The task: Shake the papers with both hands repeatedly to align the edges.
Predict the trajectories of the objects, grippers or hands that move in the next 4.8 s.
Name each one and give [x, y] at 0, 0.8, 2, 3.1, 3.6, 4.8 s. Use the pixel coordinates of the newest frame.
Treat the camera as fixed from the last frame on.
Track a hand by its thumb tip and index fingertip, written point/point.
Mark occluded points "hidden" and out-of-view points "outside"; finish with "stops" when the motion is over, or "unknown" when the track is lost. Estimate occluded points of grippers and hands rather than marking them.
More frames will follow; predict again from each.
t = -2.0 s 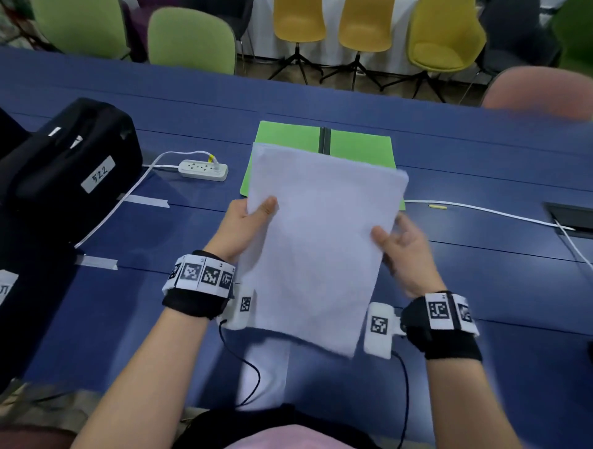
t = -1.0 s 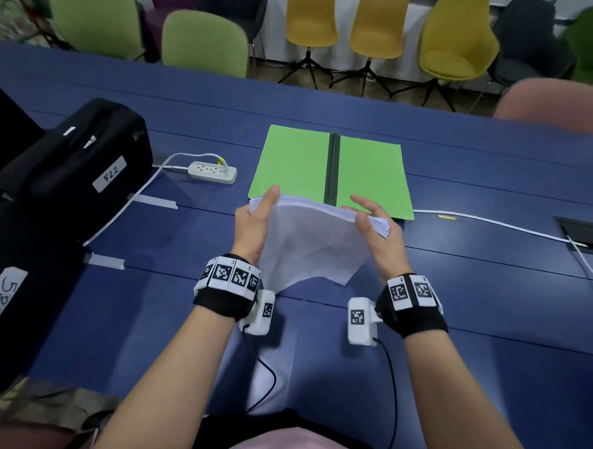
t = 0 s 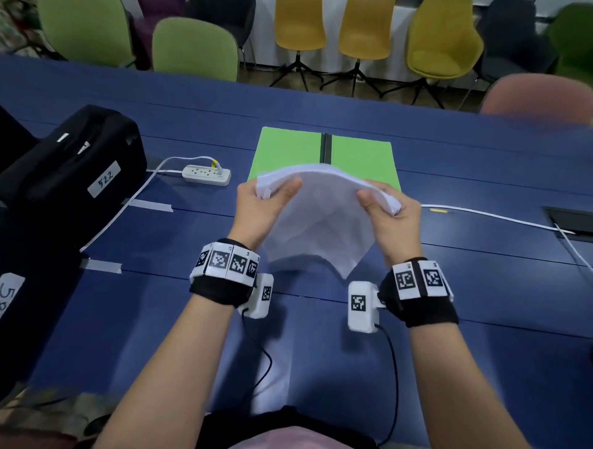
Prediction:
stack of white papers: [322, 215] [323, 255] [304, 254] [324, 235] [318, 241] [313, 235]
left hand: [294, 180]/[291, 189] [241, 242]/[239, 251] [255, 218]/[253, 230] [267, 216]/[264, 217] [294, 215]/[294, 215] [301, 222]/[295, 218]
right hand: [359, 193]/[359, 188] [388, 231]/[377, 229] [353, 249]/[353, 247] [367, 224]/[369, 238] [342, 248]/[346, 235] [337, 228]/[341, 215]

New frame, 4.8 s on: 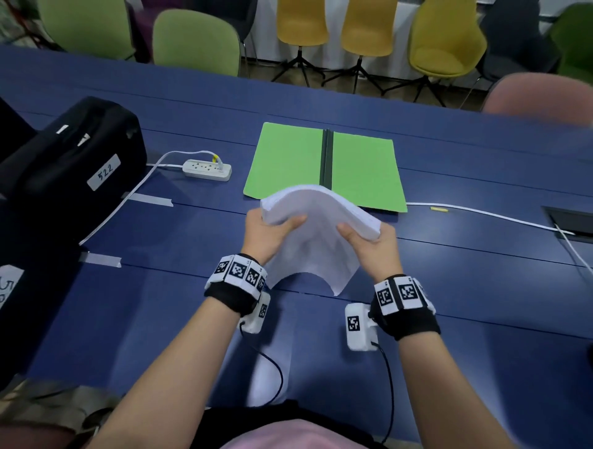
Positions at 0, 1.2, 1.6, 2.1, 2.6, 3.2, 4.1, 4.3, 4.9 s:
stack of white papers: [315, 231] [318, 245] [317, 246] [322, 246] [329, 245] [344, 185] [332, 209] [326, 228] [327, 229]
left hand: [304, 218]/[297, 214] [269, 218]/[263, 235] [267, 210]/[263, 226] [285, 240]/[276, 229] [302, 205]/[308, 199] [295, 192]/[292, 166] [306, 195]/[304, 196] [298, 183]/[284, 218] [295, 184]/[298, 193]
right hand: [340, 225]/[344, 212] [359, 254]/[365, 246] [371, 235]/[373, 240] [369, 247]/[372, 256] [359, 243]/[365, 240] [379, 218]/[379, 223] [359, 230]/[360, 238] [373, 202]/[364, 216] [374, 193]/[369, 194]

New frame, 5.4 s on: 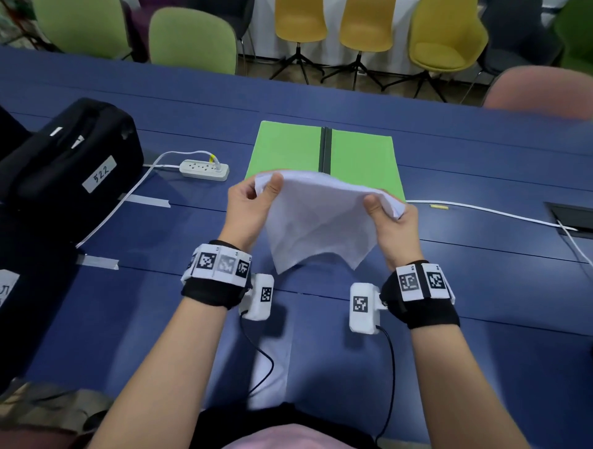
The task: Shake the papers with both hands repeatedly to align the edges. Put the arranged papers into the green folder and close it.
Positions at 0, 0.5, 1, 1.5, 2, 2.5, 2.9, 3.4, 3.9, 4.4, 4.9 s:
stack of white papers: [322, 217] [324, 235] [312, 236] [321, 232] [283, 283] [265, 279] [262, 283] [224, 250] [244, 271] [278, 285] [331, 290]
green folder: [325, 157] [325, 157] [325, 157] [325, 157] [325, 157] [303, 144] [304, 146] [298, 205] [305, 260] [343, 268] [343, 268]
left hand: [282, 174]/[287, 176] [304, 205]/[295, 179] [293, 216]/[293, 206] [283, 247]/[284, 239] [247, 282]/[249, 282] [228, 273]/[221, 293] [231, 286]/[226, 287] [197, 276]/[207, 269] [211, 287]/[211, 280] [252, 284]/[233, 286] [247, 277]/[234, 281]
right hand: [365, 195]/[359, 200] [358, 210]/[357, 206] [337, 230]/[338, 222] [355, 205]/[357, 206] [317, 271]/[319, 271] [342, 215]/[343, 195] [347, 204]/[343, 192] [323, 276]/[322, 267] [334, 318]/[341, 279] [322, 281]/[330, 278] [347, 304]/[355, 303]

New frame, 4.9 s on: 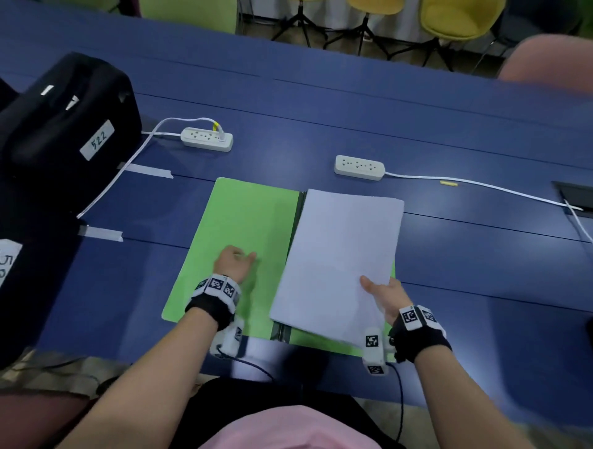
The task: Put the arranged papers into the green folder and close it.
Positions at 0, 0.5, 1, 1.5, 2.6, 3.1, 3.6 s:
stack of white papers: [341, 265] [341, 271] [340, 271] [330, 275] hidden hidden hidden
green folder: [278, 261] [289, 266] [287, 265] [287, 267] [345, 279] [279, 270] [262, 268]
left hand: [257, 251]/[243, 254] [214, 283]/[175, 264] [208, 249]/[190, 241] [214, 238]/[234, 232] [309, 282]/[300, 275] [230, 273]/[231, 268] [207, 274]/[209, 268]
right hand: [357, 279]/[364, 277] [364, 279]/[373, 280] [364, 281]/[370, 280] [318, 219]/[336, 211] [383, 292]/[394, 280] [320, 280]/[330, 273] [306, 274]/[314, 270]

